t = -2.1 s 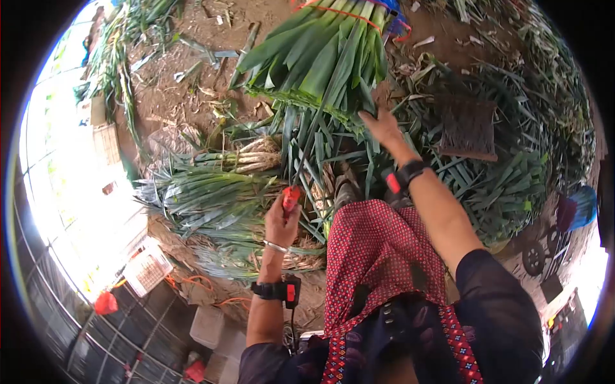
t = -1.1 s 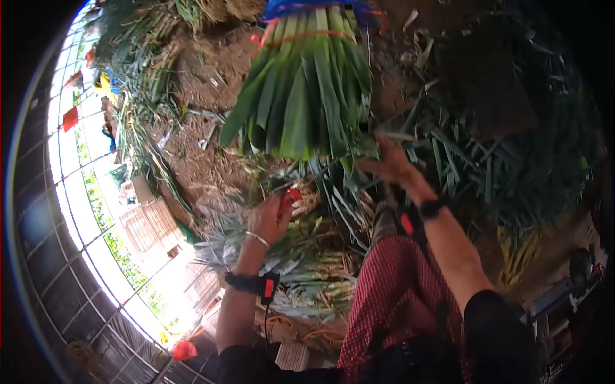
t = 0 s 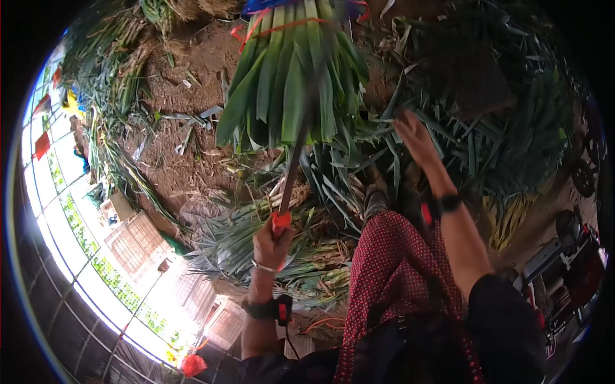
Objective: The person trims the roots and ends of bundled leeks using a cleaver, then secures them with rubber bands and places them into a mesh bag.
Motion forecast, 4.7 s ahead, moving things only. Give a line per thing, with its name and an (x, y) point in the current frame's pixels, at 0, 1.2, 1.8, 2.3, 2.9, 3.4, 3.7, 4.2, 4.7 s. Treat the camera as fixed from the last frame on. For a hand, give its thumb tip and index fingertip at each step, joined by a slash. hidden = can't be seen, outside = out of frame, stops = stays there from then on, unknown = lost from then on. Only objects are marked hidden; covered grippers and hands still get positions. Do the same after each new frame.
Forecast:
long knife with red handle: (295, 165) (251, 179) (317, 150) (327, 145) (319, 187) (311, 226) (307, 250) (375, 195) (278, 179)
handful of cut leek leaves: hidden (378, 176) (410, 210) (431, 210) (553, 256) hidden hidden hidden hidden
left hand: (292, 228)/(286, 222) (250, 191)/(240, 183) (312, 159)/(312, 150) (321, 155)/(312, 146) (327, 203)/(322, 193) (313, 210)/(310, 202) (323, 256)/(320, 250) (393, 203)/(393, 199) (298, 188)/(305, 178)
right hand: (387, 127)/(393, 111) (362, 177)/(360, 177) (389, 216)/(388, 214) (407, 218)/(405, 218) (516, 245)/(519, 234) (534, 226)/(534, 219) (471, 134)/(467, 126) (279, 68)/(264, 52) (252, 95)/(239, 79)

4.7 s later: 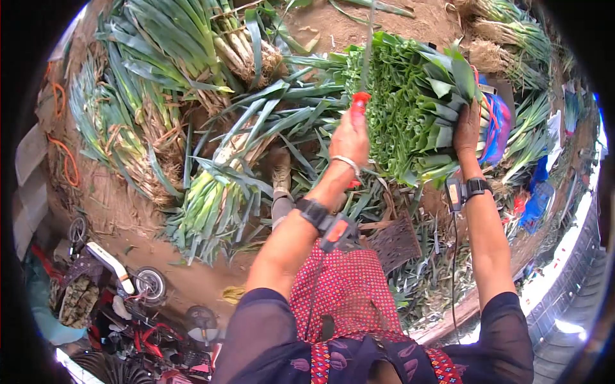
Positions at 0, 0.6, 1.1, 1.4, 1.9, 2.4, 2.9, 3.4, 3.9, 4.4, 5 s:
long knife with red handle: (363, 84) (350, 78) (348, 77) (361, 129) (353, 136) (359, 169) (345, 130) (369, 155) (351, 124) (349, 123) (331, 160)
left hand: (360, 116)/(354, 116) (352, 94)/(351, 107) (349, 95)/(350, 110) (362, 149)/(363, 161) (358, 148)/(357, 160) (360, 186)/(359, 199) (352, 159)/(354, 166) (372, 182)/(366, 176) (352, 143)/(352, 148) (350, 146)/(356, 159) (337, 188)/(343, 193)

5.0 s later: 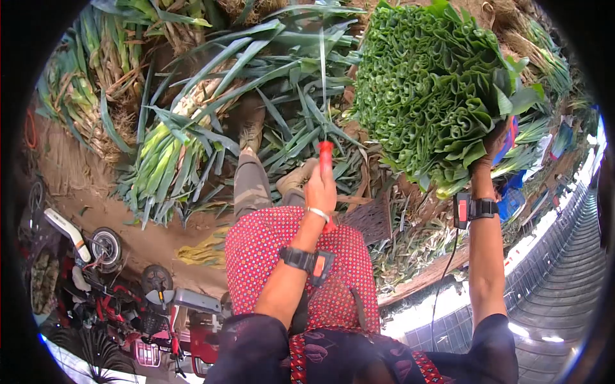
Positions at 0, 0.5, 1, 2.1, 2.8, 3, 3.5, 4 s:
long knife with red handle: (325, 130) (313, 168) (347, 112) (244, 124) (394, 202) (402, 243) (421, 220) (452, 222)
left hand: (329, 168)/(331, 173) (317, 187)/(309, 177) (337, 127)/(355, 132) (296, 172)/(315, 168) (423, 321)/(419, 312) (421, 328)/(419, 314) (447, 260)/(441, 248) (509, 197)/(505, 194)
right hand: (497, 122)/(507, 113) (499, 121)/(507, 111) (501, 123)/(509, 113) (500, 142)/(504, 134) (405, 346)/(400, 334) (412, 346)/(412, 333) (439, 305)/(435, 298) (484, 280)/(481, 275)

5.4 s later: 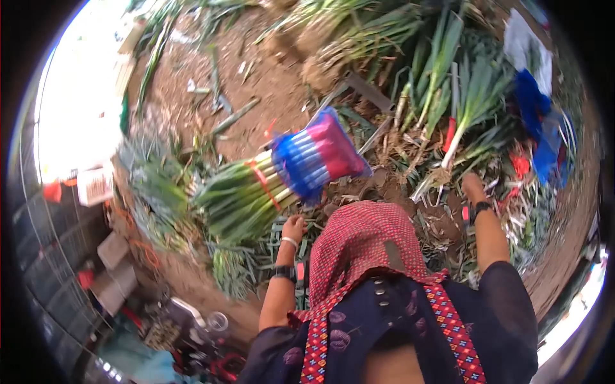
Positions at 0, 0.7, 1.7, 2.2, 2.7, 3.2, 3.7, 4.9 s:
tied bundle of leeks: (269, 180) (272, 185) (301, 196) (292, 195) (319, 186) (325, 189) (321, 183) (409, 233)
blue and pink mesh bag: (319, 154) (319, 154) (341, 200) (321, 208) (348, 208) (353, 207) hidden (367, 204)
metal bundling rack: (370, 134) (302, 124) (336, 162) (321, 169) (326, 231) (329, 234) hidden (347, 198)
left hand: (302, 217)/(301, 216) (248, 214)/(262, 222) (259, 217)/(255, 219) (256, 229)/(254, 230) (272, 225)/(275, 218) (280, 227)/(282, 222) (299, 246)/(301, 240) (376, 278)/(374, 271)
right hand: (459, 178)/(461, 181) (302, 114)/(307, 110) (339, 172)/(340, 177) (305, 144)/(310, 144) (276, 149)/(279, 151) (287, 150)/(289, 151) (337, 153)/(339, 152) (425, 214)/(424, 211)

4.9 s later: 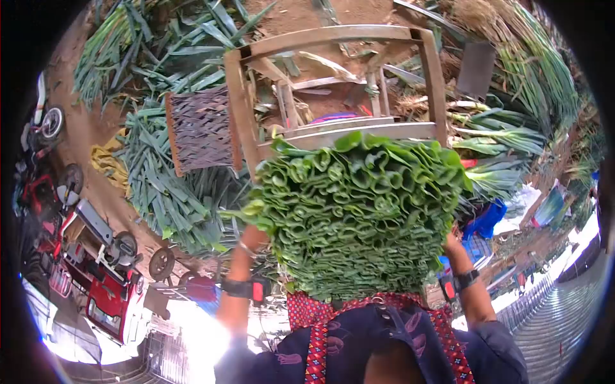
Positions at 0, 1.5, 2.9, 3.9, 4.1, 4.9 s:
tied bundle of leeks: (356, 206) (341, 201) (317, 181) (315, 190) (321, 191) (296, 205)
blue and pink mesh bag: (334, 119) (325, 127) (285, 132) (275, 147) (261, 158) (259, 169)
metal bundling rack: (334, 86) (329, 121) (329, 14) outside stops
left hand: (267, 227)/(272, 213) (408, 240)/(419, 218) (394, 241)/(404, 215) (398, 239)/(408, 211) (404, 236)/(415, 205) (264, 190)/(266, 183)
right hand: (421, 223)/(415, 214) (464, 102)/(456, 89) (274, 30)/(276, 22) (298, 164)/(320, 162) (276, 160)/(298, 158) (270, 184)/(279, 170)

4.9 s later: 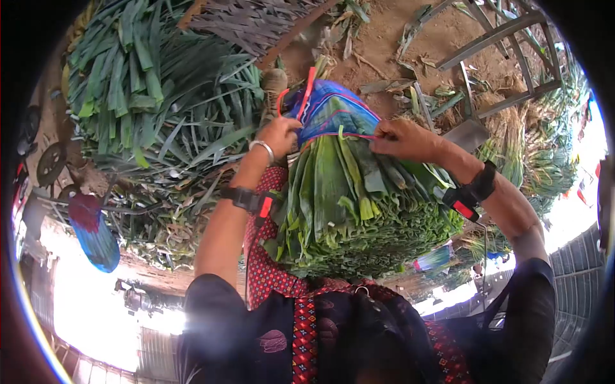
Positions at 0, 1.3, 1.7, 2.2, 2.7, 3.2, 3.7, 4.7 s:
tied bundle of leeks: (356, 178) (356, 178) (356, 178) (356, 178) (356, 178) (374, 184) (423, 203) (390, 181)
blue and pink mesh bag: (332, 113) (333, 133) (334, 127) (332, 124) (332, 123) (342, 134) (417, 160) (413, 151)
left hand: (295, 133)/(300, 126) (302, 187)/(303, 178) (296, 168)/(306, 165) (302, 167)/(303, 157) (303, 183)/(306, 180) (317, 224)/(318, 218) (408, 132)/(401, 121) (422, 152)/(417, 148)
right hand: (377, 151)/(381, 140) (400, 168)/(419, 174) (419, 150)/(434, 156) (425, 138)/(437, 143) (426, 131)/(434, 133) (421, 140)/(427, 140) (403, 211)/(411, 208) (395, 169)/(389, 165)

